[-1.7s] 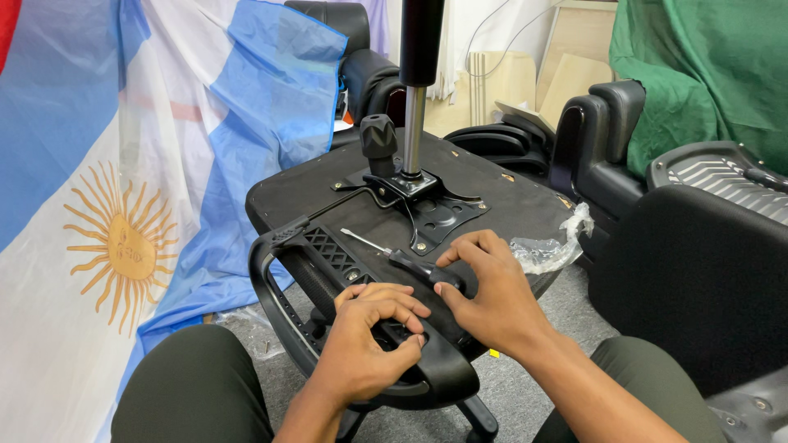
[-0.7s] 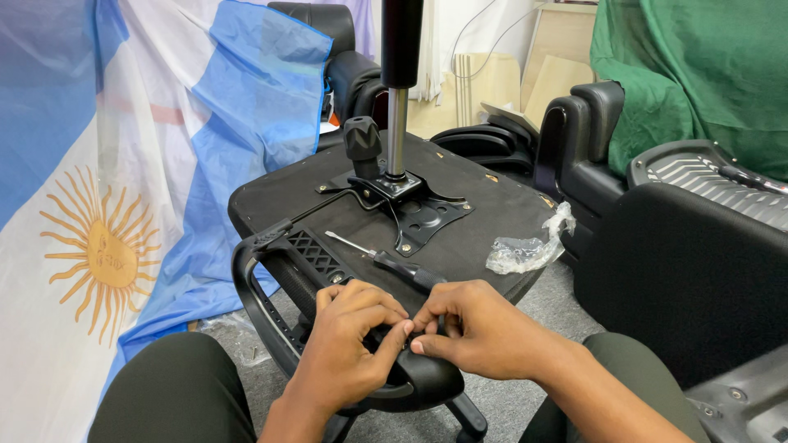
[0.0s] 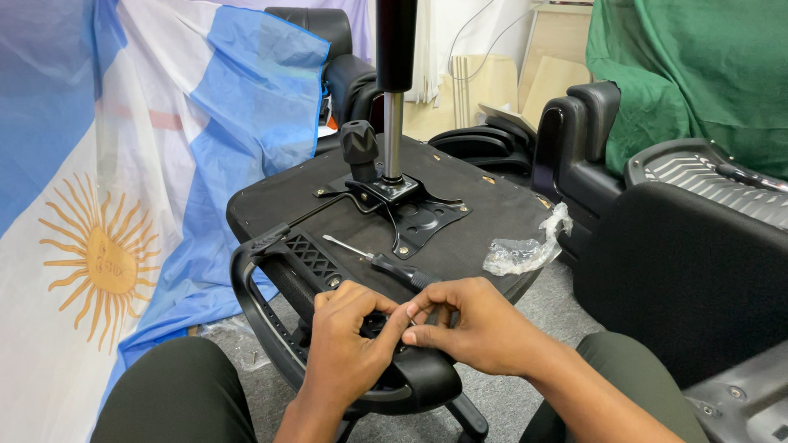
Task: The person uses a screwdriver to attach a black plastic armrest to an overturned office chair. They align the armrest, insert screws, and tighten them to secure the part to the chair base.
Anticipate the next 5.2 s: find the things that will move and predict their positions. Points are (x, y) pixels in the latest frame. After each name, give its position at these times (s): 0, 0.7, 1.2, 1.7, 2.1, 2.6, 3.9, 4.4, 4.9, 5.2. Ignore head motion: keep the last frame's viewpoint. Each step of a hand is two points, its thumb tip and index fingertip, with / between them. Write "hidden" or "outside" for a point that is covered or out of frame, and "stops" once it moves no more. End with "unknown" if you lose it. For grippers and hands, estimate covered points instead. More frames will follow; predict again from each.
small metal screw: (410, 316) (489, 302) (597, 305) (726, 332) outside outside hidden outside hidden hidden
left hand: (412, 311)/(399, 316) (485, 299)/(477, 302) (599, 302)/(593, 297) (729, 329)/(714, 323) outside outside outside outside (763, 352)/(754, 347) (675, 340)/(669, 333)
right hand: (410, 333)/(410, 322) (491, 310)/(488, 307) (596, 311)/(587, 307) (714, 334)/(710, 333) outside outside outside outside outside (712, 311)/(710, 310)

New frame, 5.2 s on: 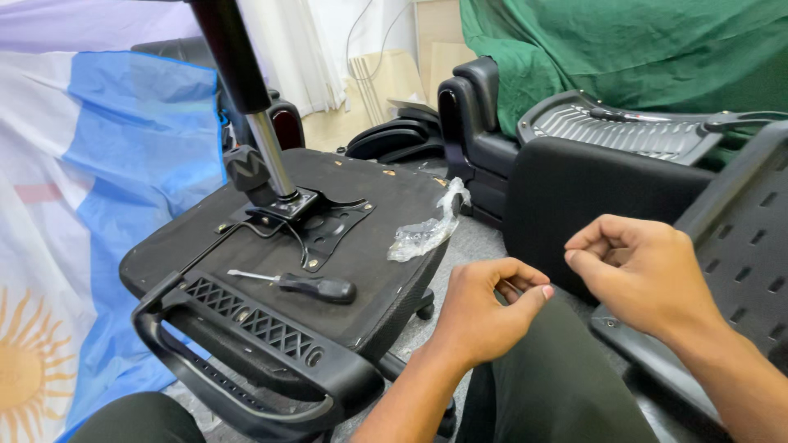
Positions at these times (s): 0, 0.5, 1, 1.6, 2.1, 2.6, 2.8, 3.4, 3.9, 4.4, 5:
black-handled screwdriver: (292, 283) (292, 283) (292, 283) (289, 286) (281, 254) (282, 241) (279, 240) (267, 234) (255, 237) (242, 237) (234, 244)
black plastic loop armrest: (246, 348) (246, 348) (242, 361) (250, 361) (255, 363) (266, 355) (271, 355) (273, 350) (273, 352) (276, 353) (281, 351)
black office chair seat with gas cylinder: (295, 239) (295, 239) (295, 239) (292, 245) (285, 248) stops
small silver screw: (243, 315) (243, 315) hidden hidden (253, 323) (262, 317) (266, 315) (277, 309) stops
left hand: (546, 290)/(544, 285) (388, 302)/(386, 293) (255, 313)/(246, 305) (266, 322)/(249, 305) (262, 320)/(252, 313) (267, 314)/(260, 309) (267, 313)/(262, 306) (268, 312)/(263, 305) (268, 313)/(265, 305) (276, 313)/(270, 309) (281, 314)/(274, 309)
right hand: (577, 255)/(578, 254) (411, 279)/(414, 276) (332, 315)/(339, 279) (320, 308)/(322, 275) (289, 244)/(292, 193) (259, 237)/(257, 172) (255, 240)/(240, 171) (249, 225)/(241, 150) (233, 227)/(218, 155) (200, 218)/(188, 156) (181, 223)/(172, 172)

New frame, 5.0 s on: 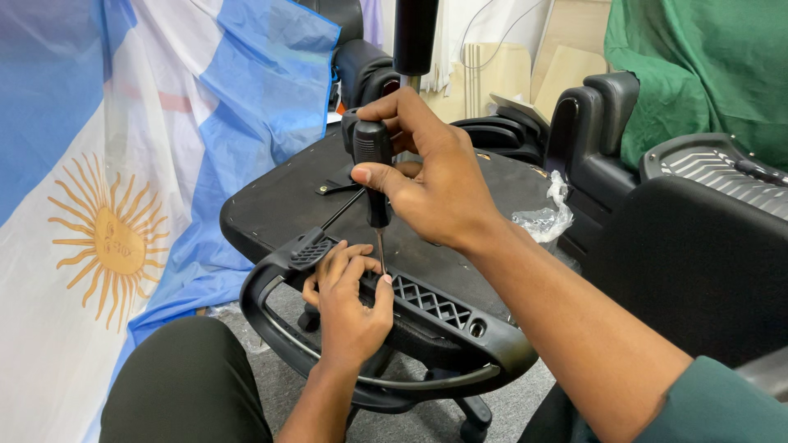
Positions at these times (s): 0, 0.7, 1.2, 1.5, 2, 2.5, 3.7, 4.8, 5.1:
black-handled screwdriver: (377, 203) (382, 201) (381, 205) (387, 210) (387, 209) (398, 201) (371, 206) (379, 212) (382, 205)
right hand: (354, 170)/(363, 117) (367, 159)/(367, 120) (367, 161)/(366, 127) (347, 137)/(363, 152) (344, 123)/(370, 162) (364, 120)/(386, 138) (348, 161)/(342, 129) (361, 168)/(347, 125) (359, 169)/(357, 121)

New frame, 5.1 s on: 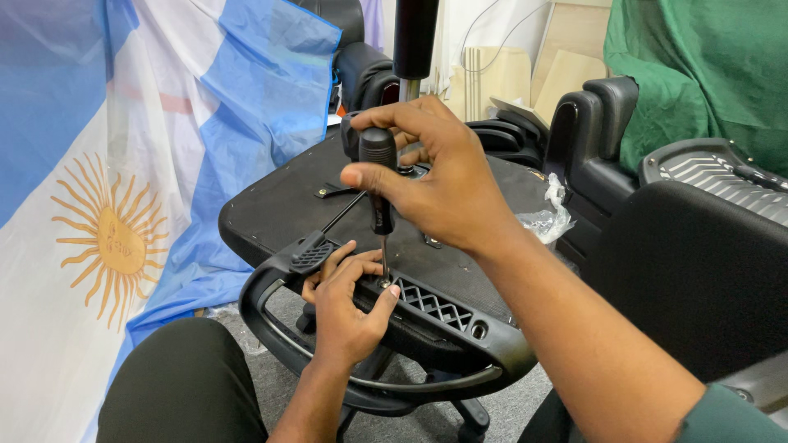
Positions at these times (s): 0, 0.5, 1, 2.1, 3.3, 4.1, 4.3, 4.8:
black-handled screwdriver: (382, 208) (383, 207) (377, 208) (397, 204) (393, 204) (399, 205) (387, 207) (395, 206)
right hand: (359, 173)/(358, 124) (370, 159)/(358, 120) (375, 152)/(350, 129) (379, 171)/(394, 159) (394, 180)/(387, 160) (385, 188)/(382, 166) (378, 189)/(379, 158) (389, 193)/(378, 171)

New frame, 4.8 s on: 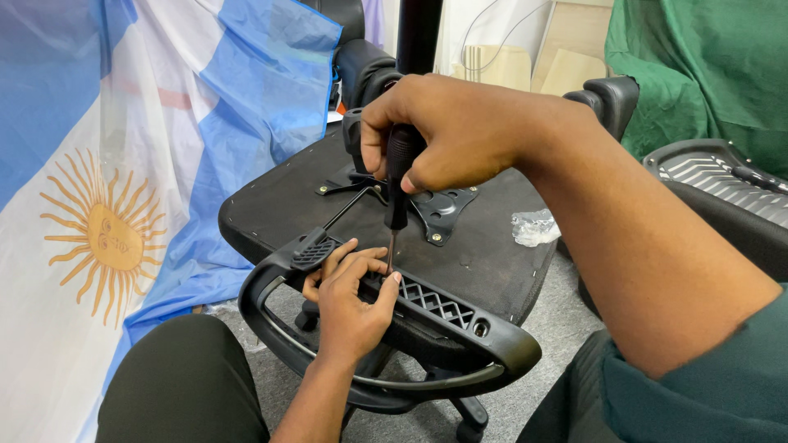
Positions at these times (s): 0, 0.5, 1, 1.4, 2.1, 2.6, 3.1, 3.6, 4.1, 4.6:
right hand: (393, 187)/(381, 166) (394, 184)/(400, 159) (382, 196)/(382, 158) (389, 199)/(380, 169) (386, 197)/(387, 166) (396, 196)/(386, 172) (388, 199)/(385, 172) (385, 195)/(380, 167) (387, 202)/(372, 175) (391, 200)/(385, 173)

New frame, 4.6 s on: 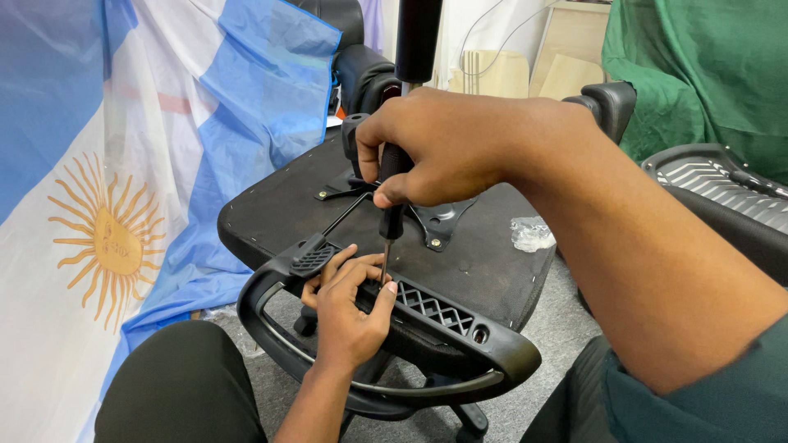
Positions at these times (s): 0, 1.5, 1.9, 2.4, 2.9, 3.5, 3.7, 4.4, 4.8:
black-handled screwdriver: (393, 213) (384, 217) (379, 222) (388, 220) (380, 219) stops
right hand: (389, 207)/(383, 180) (387, 209)/(373, 185) (388, 219)/(366, 193) (384, 220)/(379, 198) (375, 222)/(367, 190) (381, 225)/(355, 198) (372, 216)/(362, 190) (382, 218)/(365, 188) (381, 223)/(352, 196)

